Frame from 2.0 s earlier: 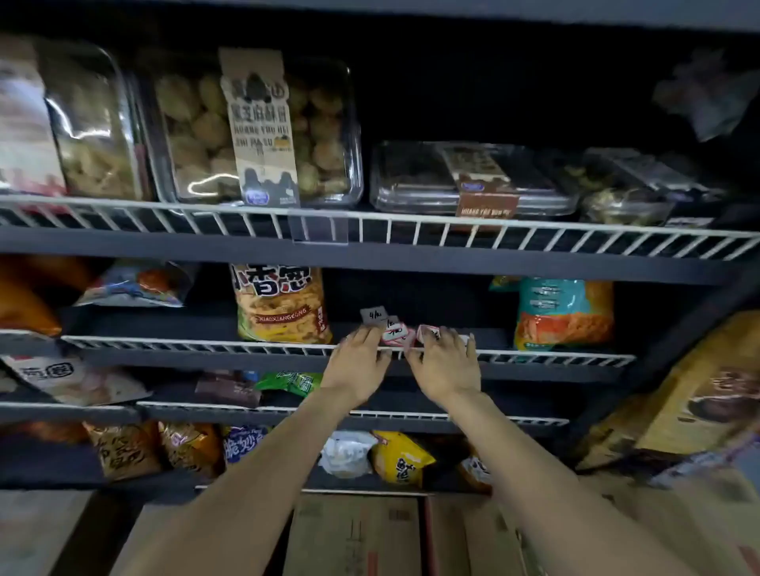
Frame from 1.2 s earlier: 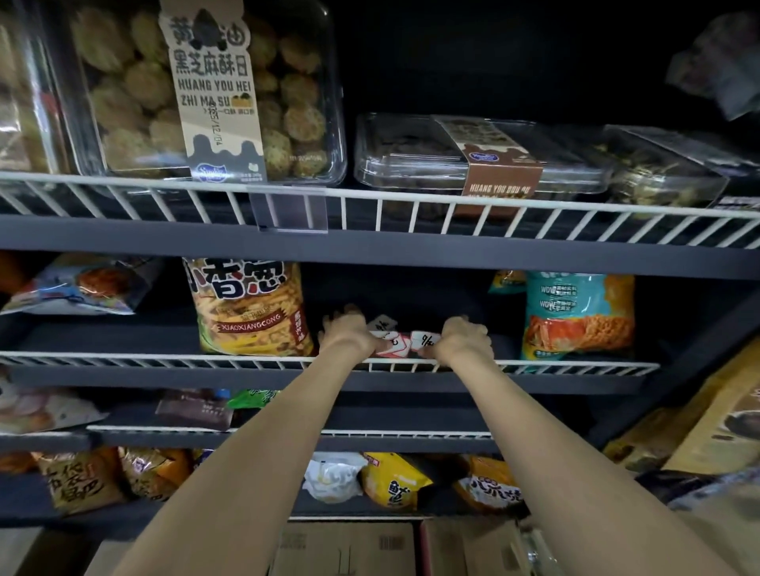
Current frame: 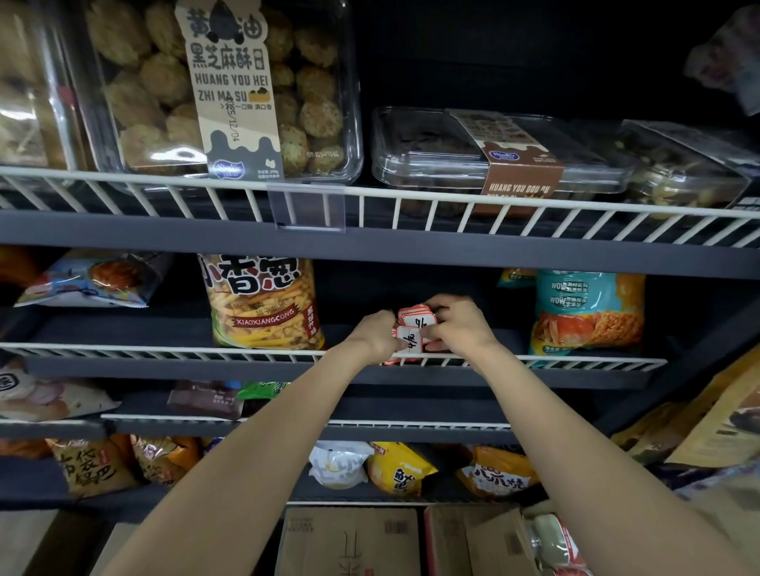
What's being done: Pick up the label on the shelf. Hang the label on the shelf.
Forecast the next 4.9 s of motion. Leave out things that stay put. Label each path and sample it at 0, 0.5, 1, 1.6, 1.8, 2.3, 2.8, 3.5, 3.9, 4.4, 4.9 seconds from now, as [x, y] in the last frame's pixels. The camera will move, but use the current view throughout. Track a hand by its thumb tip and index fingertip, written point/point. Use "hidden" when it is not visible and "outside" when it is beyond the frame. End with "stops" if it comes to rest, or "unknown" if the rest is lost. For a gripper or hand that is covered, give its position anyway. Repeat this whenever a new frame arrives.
stack of red-bordered white price labels: [412, 331] [413, 319] [397, 310] hidden hidden hidden hidden hidden hidden hidden hidden
left hand: [404, 341]/[401, 330] [398, 321]/[396, 308] [365, 300]/[380, 270] unknown
right hand: [423, 336]/[418, 311] [427, 324]/[421, 310] [422, 305]/[403, 304] unknown

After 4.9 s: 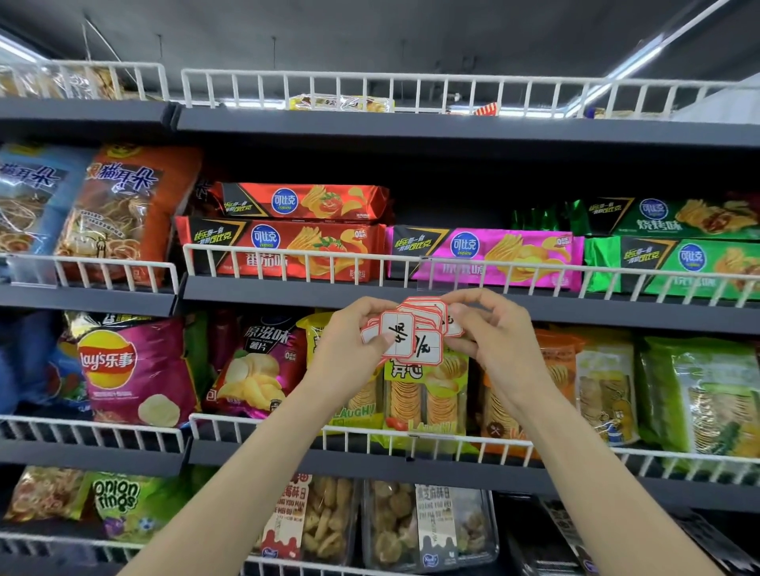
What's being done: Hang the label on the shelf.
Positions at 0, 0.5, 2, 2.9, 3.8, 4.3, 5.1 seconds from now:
stack of red-bordered white price labels: [411, 331] [404, 339] [434, 325] [439, 319] [432, 334] [431, 312] [214, 359]
price label marked 15: hidden [444, 309] [477, 258] [457, 246] [446, 276] [451, 272] [414, 277]
left hand: [391, 332]/[402, 306] [389, 333]/[404, 313] [416, 315]/[421, 243] [428, 315]/[427, 260] [420, 326]/[424, 268] [415, 309]/[418, 271] [198, 353]/[202, 325]
right hand: [449, 305]/[440, 301] [459, 291]/[462, 285] [499, 251]/[496, 249] [472, 235]/[467, 233] [462, 250]/[466, 250] [469, 263]/[462, 251] [241, 330]/[230, 328]

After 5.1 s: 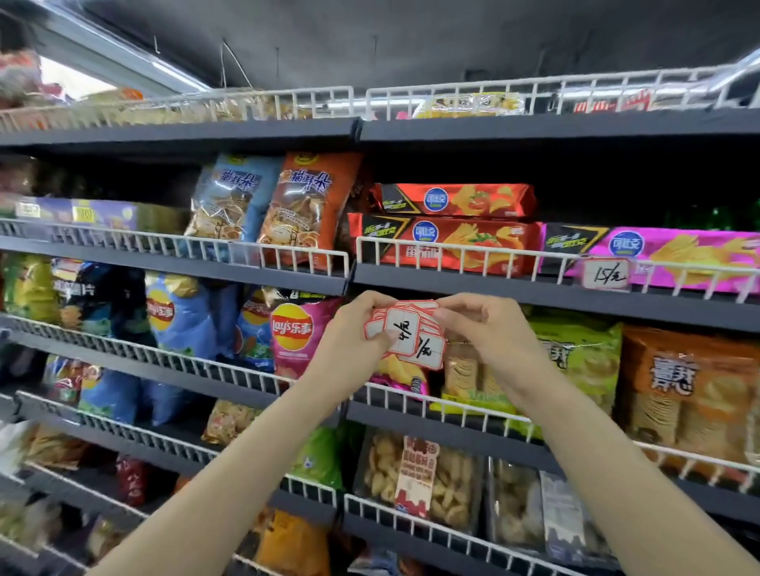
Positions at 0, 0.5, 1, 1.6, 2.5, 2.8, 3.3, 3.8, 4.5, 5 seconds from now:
stack of red-bordered white price labels: [410, 333] [234, 294] [223, 279] [180, 255] [168, 264] [182, 266] [186, 263] [185, 262] [186, 269] [204, 273]
price label marked 12: hidden hidden hidden hidden hidden hidden hidden [204, 242] [209, 250] [219, 249]
left hand: [395, 327]/[401, 304] [229, 289]/[237, 270] [212, 281]/[218, 262] [186, 256]/[182, 238] [169, 259]/[164, 243] [177, 260]/[176, 248] [180, 260]/[184, 247] [177, 257]/[182, 245] [179, 266]/[183, 255] [195, 269]/[199, 249]
right hand: [432, 310]/[423, 309] [250, 281]/[242, 274] [243, 270]/[236, 266] [184, 250]/[183, 240] [179, 246]/[173, 252] [195, 235]/[190, 240] [208, 255]/[190, 259] [201, 240]/[200, 244] [207, 249]/[207, 247] [220, 246]/[213, 246]

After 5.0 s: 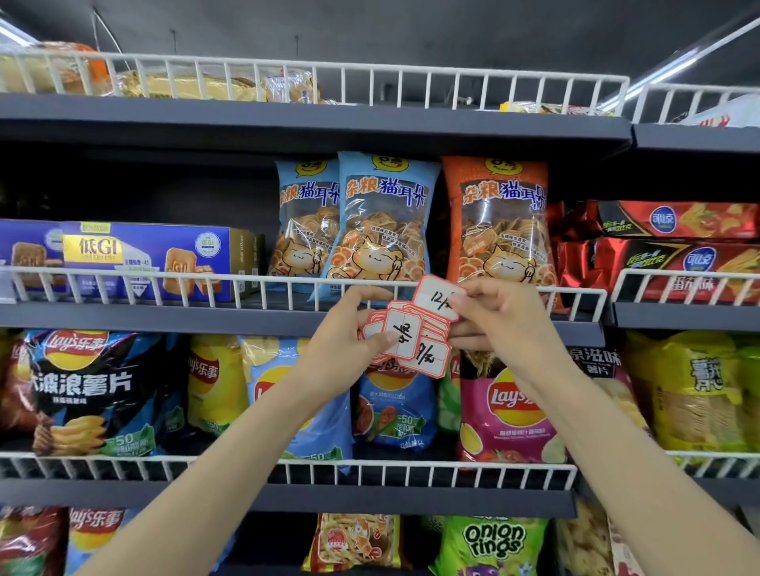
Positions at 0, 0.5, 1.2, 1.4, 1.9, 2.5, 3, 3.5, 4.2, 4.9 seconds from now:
stack of red-bordered white price labels: [412, 337] [450, 337] [443, 363] [437, 362] [435, 362] [434, 347] [352, 350] [23, 389] [19, 355] outside
price label marked 12: [439, 298] [468, 276] [452, 276] [448, 276] [451, 300] [446, 301] [447, 300] [447, 300] hidden hidden
left hand: [393, 332]/[392, 299] [434, 333]/[418, 286] [427, 354]/[426, 293] [421, 354]/[427, 295] [421, 350]/[430, 292] [418, 339]/[429, 289] [332, 349]/[346, 310] outside/[37, 358] outside/[23, 326] outside
right hand: [452, 295]/[441, 295] [485, 268]/[476, 250] [471, 262]/[461, 263] [464, 259]/[455, 261] [464, 274]/[460, 278] [467, 283]/[462, 279] [381, 318]/[367, 333] [81, 340]/[43, 345] [57, 329]/[34, 311] outside

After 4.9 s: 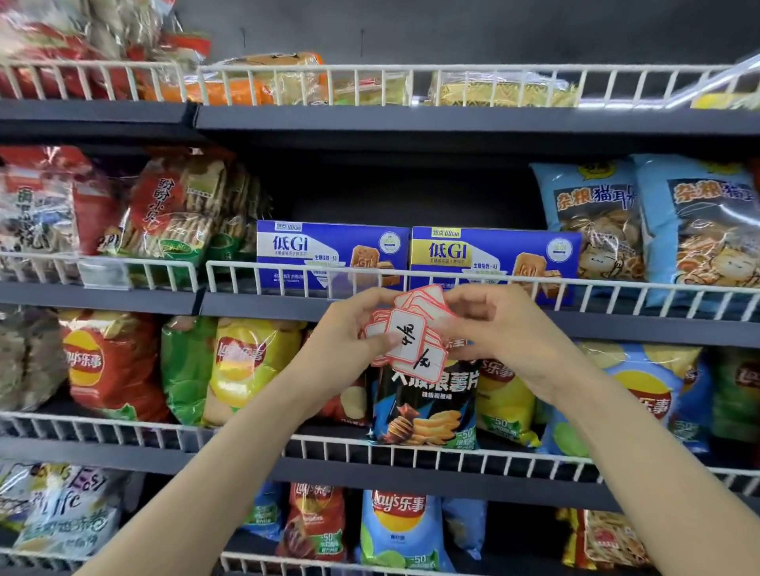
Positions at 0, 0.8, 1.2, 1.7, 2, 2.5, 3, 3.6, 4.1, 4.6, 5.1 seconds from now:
stack of red-bordered white price labels: [414, 333] [359, 329] [356, 335] [341, 342] [341, 344] [337, 344] [340, 334] [344, 335] [342, 336] [337, 334] [336, 335]
price label marked 20: hidden [385, 273] [373, 256] [363, 260] [360, 273] [358, 288] stops
left hand: [399, 334]/[412, 302] [342, 323]/[320, 269] [340, 327]/[330, 268] [324, 333]/[328, 272] [325, 334]/[328, 272] [324, 333]/[328, 271] [326, 328]/[333, 271] [328, 331]/[333, 272] [325, 330]/[330, 274] stops
right hand: [430, 320]/[423, 307] [384, 270]/[391, 263] [372, 251]/[371, 240] [360, 244]/[357, 240] [360, 251]/[362, 247] [355, 267]/[368, 259] [356, 263]/[362, 260] [360, 273]/[363, 245] [350, 265]/[358, 251] [350, 266]/[365, 267] [353, 268]/[359, 262]

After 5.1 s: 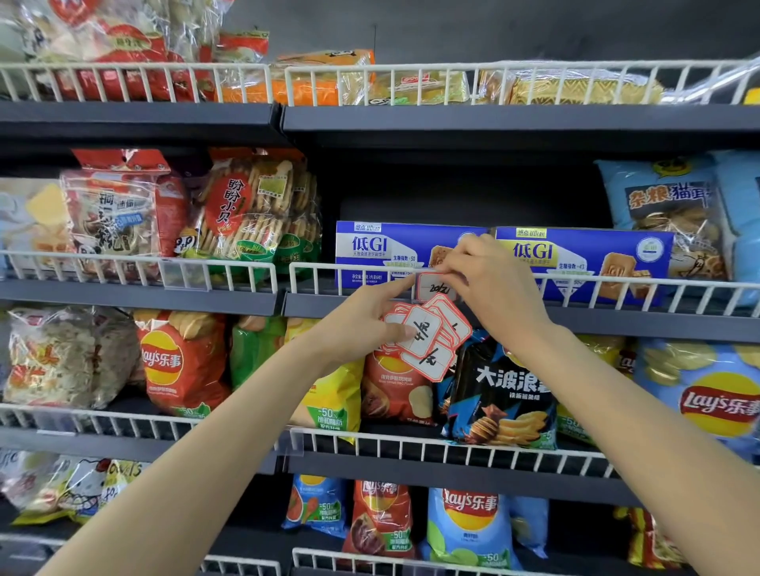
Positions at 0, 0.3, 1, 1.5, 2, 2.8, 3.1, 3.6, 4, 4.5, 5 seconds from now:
stack of red-bordered white price labels: [429, 336] [425, 326] [214, 318] [81, 302] [91, 296] [106, 290] [102, 294] [96, 303] [107, 306] [127, 308] [141, 307]
price label marked 12: hidden hidden hidden [106, 274] hidden hidden hidden hidden [139, 270] [132, 284] [191, 253]
left hand: [417, 330]/[418, 274] [408, 318]/[414, 268] [202, 319]/[214, 291] [74, 299]/[84, 269] [85, 295]/[97, 265] [93, 291]/[105, 265] [88, 293]/[105, 266] [93, 303]/[108, 285] [92, 304]/[111, 280] [113, 306]/[130, 293] [130, 302]/[139, 289]
right hand: [442, 269]/[444, 262] [443, 258]/[434, 262] [235, 303]/[228, 291] [127, 266]/[107, 257] [121, 277]/[97, 278] [137, 268]/[145, 270] [131, 276]/[129, 276] [101, 288]/[120, 273] [148, 266]/[153, 256] [141, 275]/[127, 263] [199, 249]/[195, 238]

